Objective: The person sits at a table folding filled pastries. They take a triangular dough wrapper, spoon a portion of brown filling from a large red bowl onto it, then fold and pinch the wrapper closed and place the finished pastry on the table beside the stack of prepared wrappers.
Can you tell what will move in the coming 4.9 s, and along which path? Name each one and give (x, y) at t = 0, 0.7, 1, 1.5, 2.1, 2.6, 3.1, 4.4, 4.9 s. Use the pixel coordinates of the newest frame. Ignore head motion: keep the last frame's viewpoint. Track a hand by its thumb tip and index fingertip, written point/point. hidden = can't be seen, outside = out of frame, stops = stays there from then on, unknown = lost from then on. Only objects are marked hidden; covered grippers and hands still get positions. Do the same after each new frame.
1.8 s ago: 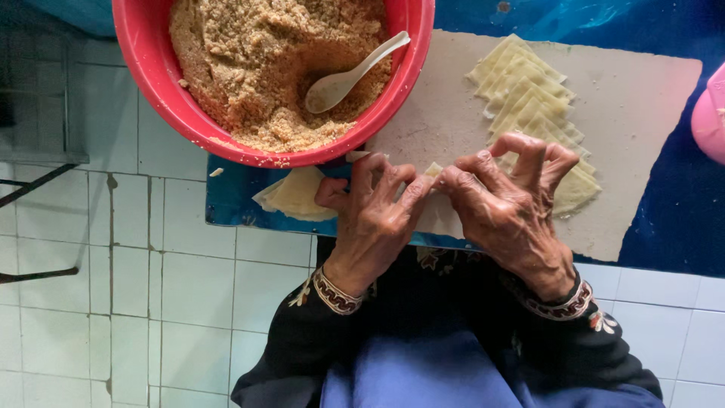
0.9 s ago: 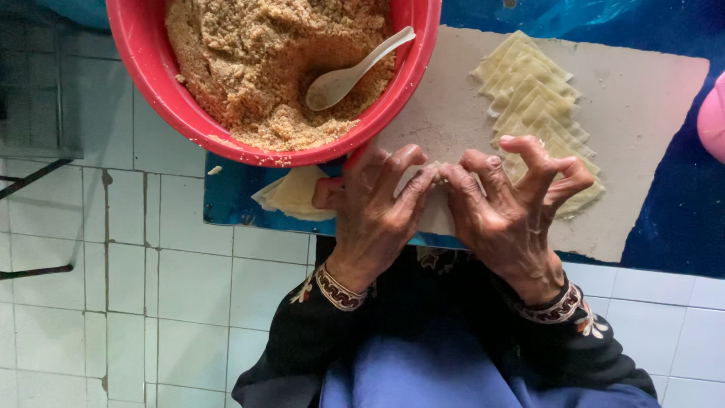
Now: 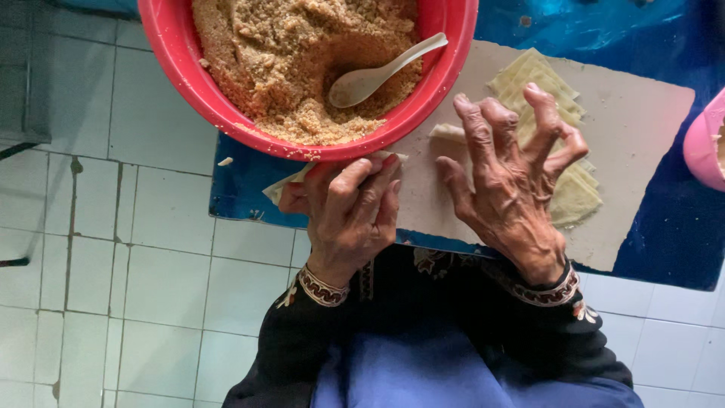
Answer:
small rolled pastry: (451, 134) (448, 138) (448, 139) (452, 122) (388, 157) stops
triangular dough wrapper: (572, 198) (572, 198) (572, 198) (572, 198) (572, 198) (572, 198) (577, 199) (457, 210) (457, 210)
left hand: (389, 179)/(397, 162) (395, 184)/(402, 156) (397, 185)/(403, 155) (396, 186)/(404, 156) (382, 196)/(364, 175) (431, 223)/(441, 203) (487, 245)/(510, 221) (432, 218)/(435, 202) (444, 210)/(441, 206)
right hand: (447, 161)/(461, 107) (469, 138)/(463, 139) (468, 146)/(464, 113) (460, 145)/(471, 108) (420, 173)/(430, 145) (524, 220)/(531, 217) (567, 191)/(579, 186) (454, 97)/(457, 69) (410, 63)/(419, 57)

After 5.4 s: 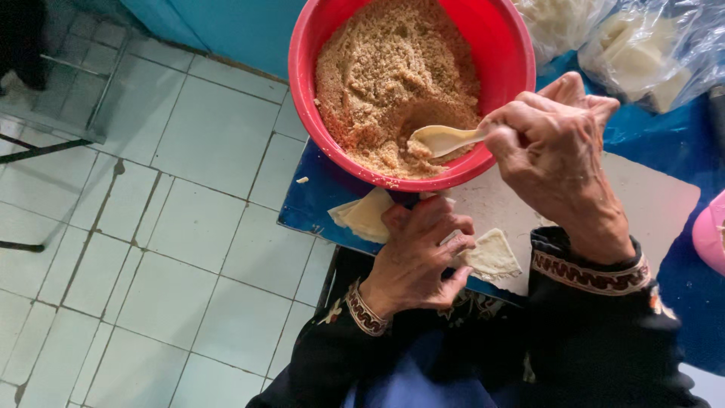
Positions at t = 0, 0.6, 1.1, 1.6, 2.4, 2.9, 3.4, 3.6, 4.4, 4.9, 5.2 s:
white plastic spoon: (462, 137) (541, 230) (524, 262) (521, 269) (538, 189) (432, 162) stops
left hand: (462, 272)/(467, 246) (456, 272)/(456, 259) (448, 270)/(452, 247) (449, 271)/(450, 250) (450, 265)/(455, 241) (439, 271)/(442, 255) (438, 271)/(441, 260) (440, 270)/(437, 258) (444, 271)/(450, 258) (459, 266)/(466, 249) (463, 268)/(466, 258)
right hand: (496, 122)/(490, 134) (579, 237)/(567, 229) (546, 274)/(542, 269) (549, 291)/(546, 277) (573, 210)/(568, 202) (503, 231)/(511, 218) (499, 274)/(512, 269) (493, 279)/(507, 273) (500, 274)/(508, 272) (489, 275)/(496, 263) (476, 277)/(496, 262)

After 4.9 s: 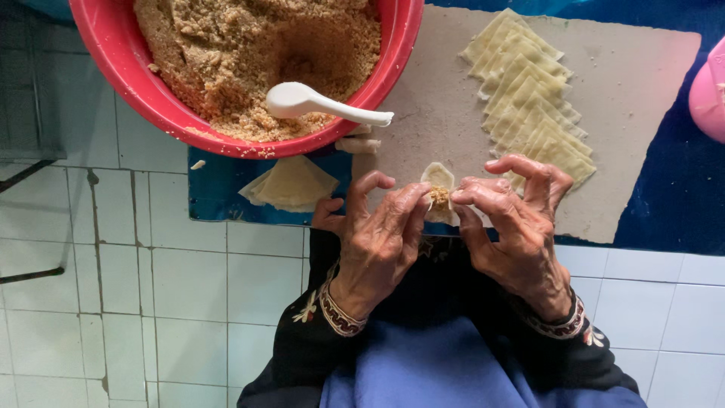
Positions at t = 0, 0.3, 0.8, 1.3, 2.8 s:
left hand: (422, 204)/(424, 185) (429, 205)/(428, 194) (422, 221)/(432, 199) (424, 208)/(429, 193) (422, 203)/(433, 181)
right hand: (460, 204)/(459, 192) (447, 209)/(460, 190) (447, 222)/(450, 199) (442, 221)/(445, 194) (450, 201)/(443, 185)

